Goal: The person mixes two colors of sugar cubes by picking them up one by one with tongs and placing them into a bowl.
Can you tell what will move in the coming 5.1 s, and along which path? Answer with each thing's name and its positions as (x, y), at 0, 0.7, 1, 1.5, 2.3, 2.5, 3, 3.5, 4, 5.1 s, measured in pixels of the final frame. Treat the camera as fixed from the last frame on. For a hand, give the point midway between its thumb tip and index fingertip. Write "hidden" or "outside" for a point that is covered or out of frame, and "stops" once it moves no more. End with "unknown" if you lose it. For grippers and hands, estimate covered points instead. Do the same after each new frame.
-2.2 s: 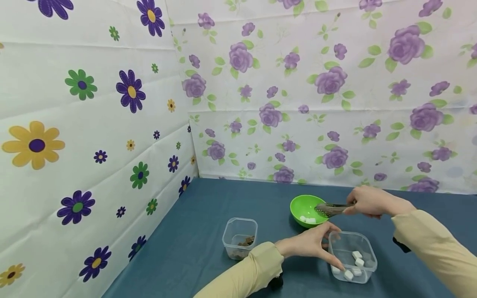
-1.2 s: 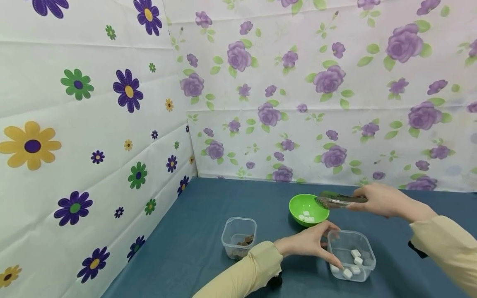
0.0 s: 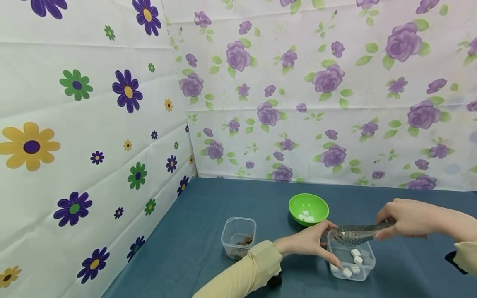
metal tongs: (362, 232) (354, 245) (352, 246) (350, 247) (356, 244) (362, 242) (368, 232) (364, 214) (345, 206) (340, 204)
white sugar cube: hidden hidden hidden hidden (337, 248) (340, 245) (342, 236) (337, 215) (325, 208) (311, 212)
right hand: (366, 231) (362, 246) (358, 246) (358, 247) (367, 246) (371, 243) (375, 232) (369, 216) (352, 212) (344, 209)

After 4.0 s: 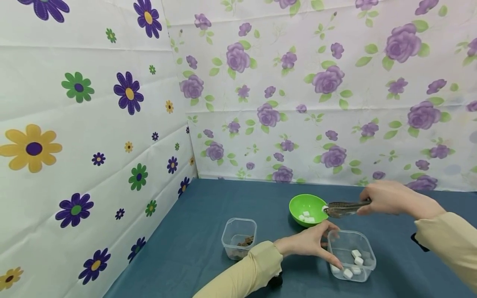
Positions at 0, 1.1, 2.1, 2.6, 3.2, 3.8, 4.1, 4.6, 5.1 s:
metal tongs: (345, 207) (340, 205) (364, 235) (359, 247) (353, 252) (351, 254) (353, 253) (362, 247) (370, 235)
white sugar cube: (326, 209) (311, 213) stops
white sugar cube: (335, 269) (335, 269) (335, 269) (335, 269) hidden hidden hidden (341, 253) (345, 238)
right hand: (352, 212) (344, 209) (370, 234) (368, 248) (363, 251) (362, 255) (364, 254) (373, 248) (377, 232)

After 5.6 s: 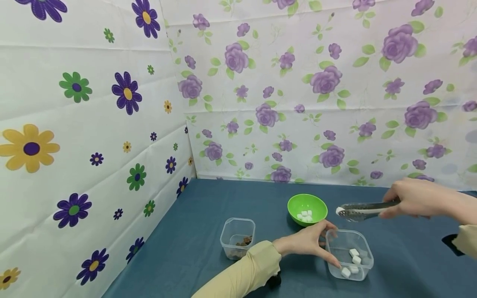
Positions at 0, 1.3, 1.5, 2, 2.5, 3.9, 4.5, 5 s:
metal tongs: (366, 210) (332, 207) (333, 206) (344, 205) (361, 214) (353, 252) (353, 253) (360, 245)
white sugar cube: (340, 211) (313, 216) (313, 216) (313, 216) (313, 216) hidden hidden hidden
right hand: (372, 211) (337, 210) (339, 210) (348, 210) (368, 218) (363, 254) (364, 254) (374, 241)

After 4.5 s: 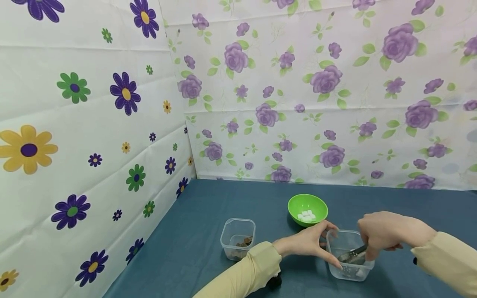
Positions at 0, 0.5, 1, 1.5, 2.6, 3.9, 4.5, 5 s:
metal tongs: (354, 254) (361, 245) (366, 221) (349, 205) (332, 204) (368, 221) (356, 241) (354, 242)
right hand: (365, 255) (375, 242) (375, 224) (355, 209) (337, 208) (380, 224) (368, 240) (362, 237)

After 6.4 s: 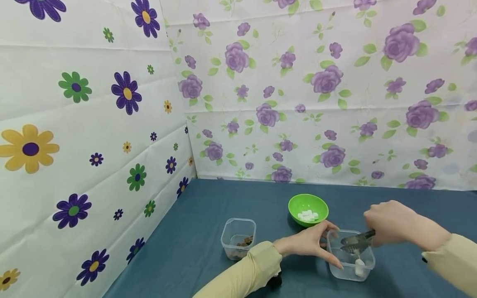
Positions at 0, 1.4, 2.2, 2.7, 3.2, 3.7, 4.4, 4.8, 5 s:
metal tongs: (358, 241) (341, 202) (330, 206) (339, 203) (353, 209) (364, 227) (355, 243) (356, 247) (357, 249)
right hand: (370, 238) (345, 208) (334, 209) (347, 205) (364, 213) (377, 230) (369, 237) stops

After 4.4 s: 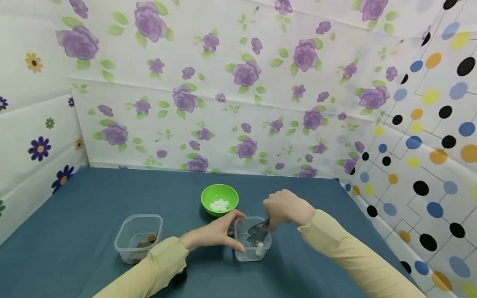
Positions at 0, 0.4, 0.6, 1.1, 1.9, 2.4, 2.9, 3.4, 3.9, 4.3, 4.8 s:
metal tongs: (259, 231) (260, 234) (260, 236) (261, 234) (266, 206) (248, 191) (237, 196) (258, 196) (262, 232) (261, 237) (261, 239)
right hand: (270, 224) (268, 223) (267, 224) (269, 225) (273, 208) (254, 193) (245, 198) (263, 197) (273, 227) (270, 232) (270, 235)

